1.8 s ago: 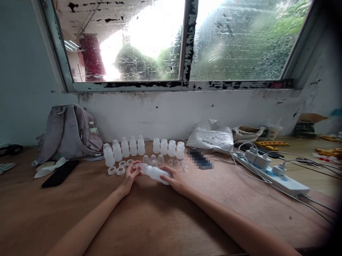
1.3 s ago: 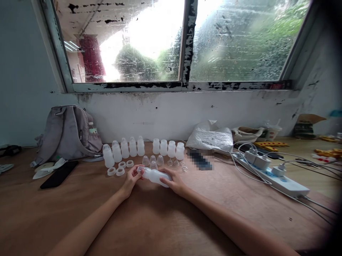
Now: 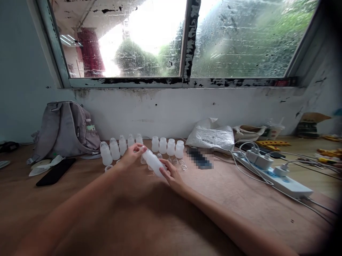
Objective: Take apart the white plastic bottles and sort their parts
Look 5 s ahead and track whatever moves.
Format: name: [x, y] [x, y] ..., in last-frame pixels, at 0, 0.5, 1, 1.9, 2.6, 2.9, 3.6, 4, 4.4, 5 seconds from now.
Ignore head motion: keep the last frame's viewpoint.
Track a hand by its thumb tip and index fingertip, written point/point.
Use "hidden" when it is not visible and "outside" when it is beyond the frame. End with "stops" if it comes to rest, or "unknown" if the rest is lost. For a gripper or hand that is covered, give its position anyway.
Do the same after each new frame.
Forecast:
white plastic baby bottle: [154, 163] [148, 141] [148, 146] stops
white screw ring: hidden hidden hidden [119, 166] [154, 169] [157, 179] [153, 176] [153, 168] stops
clear silicone nipple: [184, 167] [184, 167] [184, 167] [184, 167] [156, 182] [157, 182] [153, 177] [152, 167] stops
clear bottle cap: [143, 150] [148, 132] [148, 136] stops
left hand: [146, 147]/[146, 148] [152, 132]/[149, 131] [150, 135]/[150, 134] [121, 168]/[119, 169] [160, 173]/[159, 167] [161, 187]/[160, 177] [152, 170]/[154, 172] [149, 167]/[151, 165] [152, 169]/[152, 167] [153, 170]/[154, 167]
right hand: [161, 168]/[158, 161] [163, 169]/[160, 167] [163, 169]/[161, 169] [184, 163]/[186, 161] [162, 177]/[158, 171] [164, 174]/[160, 169] [159, 179]/[155, 171] [154, 168]/[154, 165] stops

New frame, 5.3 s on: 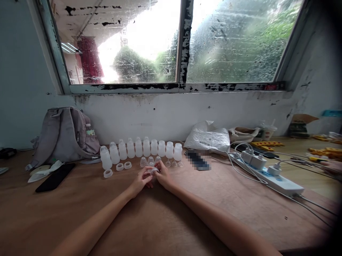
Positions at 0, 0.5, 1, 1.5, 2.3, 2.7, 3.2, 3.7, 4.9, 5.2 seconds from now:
white plastic baby bottle: [154, 147] [154, 147] [154, 147] [153, 149] [159, 173] [159, 173] [161, 174] [161, 174] [158, 178] [162, 184]
white screw ring: [153, 171] [154, 171] [149, 171] [143, 167] [144, 167] [148, 170] [150, 171] [151, 171] [150, 174] [152, 174]
clear silicone nipple: [150, 171] [151, 171] [145, 170] [140, 167] [141, 168] [144, 169] [147, 169] [147, 170] hidden hidden
left hand: [154, 175]/[154, 170] [154, 176]/[154, 172] [146, 167]/[147, 169] [140, 164]/[141, 166] [141, 164]/[143, 168] [144, 167]/[146, 169] [148, 171]/[148, 165] [147, 168]/[144, 164] [150, 172]/[152, 171] [150, 173]/[153, 168]
right hand: [156, 172]/[155, 168] [157, 172]/[156, 167] [151, 168]/[150, 162] [153, 145]/[153, 143] [157, 173]/[159, 160] [157, 178]/[156, 165] [160, 181]/[159, 170] [160, 180]/[160, 169] [155, 183]/[157, 175] [158, 176]/[156, 179]

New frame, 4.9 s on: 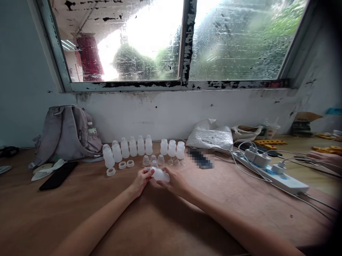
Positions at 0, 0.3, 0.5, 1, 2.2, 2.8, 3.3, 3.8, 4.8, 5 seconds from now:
white plastic baby bottle: [162, 176] [166, 182] [168, 181] [173, 171] [170, 175] [169, 178] [171, 182] [170, 180] [156, 180] [156, 179]
white screw ring: [153, 173] [155, 173] [156, 172] [162, 162] [158, 170] [157, 176] [159, 181] [158, 178] [155, 168] [155, 167]
clear bottle cap: hidden hidden hidden [154, 163] [149, 166] [151, 176] [153, 183] [152, 178] [155, 163] [155, 162]
clear silicone nipple: hidden hidden hidden [159, 159] [154, 169] [152, 176] hidden hidden hidden hidden
left hand: [153, 170]/[156, 169] [154, 171]/[156, 167] [155, 172]/[157, 166] [155, 169]/[152, 158] [149, 168]/[148, 162] [155, 181]/[156, 171] [157, 191]/[159, 178] [158, 185]/[156, 173] [152, 171]/[151, 167] [152, 171]/[151, 167]
right hand: [159, 181]/[161, 173] [162, 174]/[159, 178] [164, 172]/[160, 180] [170, 163]/[166, 167] [167, 169]/[166, 172] [169, 167]/[167, 174] [171, 168]/[168, 176] [169, 169]/[169, 178] [163, 175]/[160, 166] [159, 165]/[158, 158]

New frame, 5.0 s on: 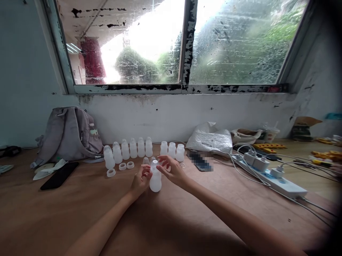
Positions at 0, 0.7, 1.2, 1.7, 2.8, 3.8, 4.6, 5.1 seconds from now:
white plastic baby bottle: [156, 181] [151, 161] [147, 173] [145, 174] [145, 167] [149, 173] stops
white screw ring: [155, 169] [154, 150] [149, 160] [149, 161] [151, 158] [155, 159] stops
clear bottle cap: [155, 164] [155, 146] [150, 155] [150, 156] [153, 154] stops
left hand: [152, 173]/[151, 169] [143, 168]/[142, 162] [147, 169]/[150, 171] [147, 171]/[149, 173] [148, 171]/[147, 163] [149, 170]/[153, 172] stops
right hand: [158, 167]/[158, 160] [156, 142]/[156, 144] [150, 151]/[150, 152] [150, 153]/[152, 155] [152, 157]/[149, 155] [160, 151]/[155, 151] [157, 155]/[153, 156] [155, 156]/[151, 156]

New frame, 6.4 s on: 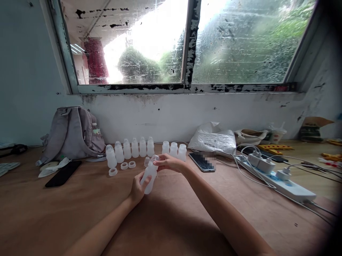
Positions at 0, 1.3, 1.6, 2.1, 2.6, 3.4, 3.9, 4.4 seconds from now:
white plastic baby bottle: [149, 180] [151, 174] [151, 175] [157, 144] [158, 150] stops
white screw ring: [153, 166] [151, 163] [151, 163] [159, 137] [158, 142] stops
white screw ring: [113, 171] [113, 171] [113, 171] [113, 171] [113, 171] [112, 173] [144, 176] [149, 177]
clear bottle cap: [154, 160] [151, 159] [151, 159] [160, 134] [159, 139] stops
left hand: [151, 176]/[154, 177] [153, 179]/[150, 175] [152, 182]/[149, 174] [143, 175]/[141, 165] [142, 173]/[140, 166] [133, 170]/[127, 164] [148, 177]/[149, 169] [150, 180]/[150, 173]
right hand: [155, 164]/[151, 165] [151, 170]/[149, 157] [151, 170]/[150, 158] [158, 140]/[160, 131] [157, 146]/[158, 138] [166, 169]/[164, 165] [177, 168]/[175, 167] [170, 165]/[172, 164]

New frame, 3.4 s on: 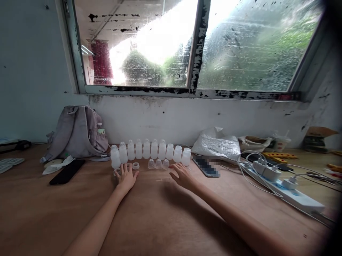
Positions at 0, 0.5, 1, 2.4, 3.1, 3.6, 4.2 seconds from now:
white screw ring: [117, 173] [150, 177] [155, 179] [162, 184] [163, 180] [163, 182] [163, 178]
clear silicone nipple: [176, 167] [176, 167] [176, 169] [164, 182] [161, 179] [161, 180] [158, 176]
left hand: [137, 171]/[131, 164] [153, 178]/[154, 171] [155, 182]/[155, 175] [163, 187]/[163, 178] [158, 174]/[160, 176] [162, 185]/[164, 181] [160, 175]/[159, 173]
right hand: [172, 172]/[169, 168] [182, 171]/[180, 170] [175, 168]/[177, 167] [168, 182]/[163, 179] [166, 182]/[166, 180] [166, 181]/[165, 179] [163, 177]/[162, 176]

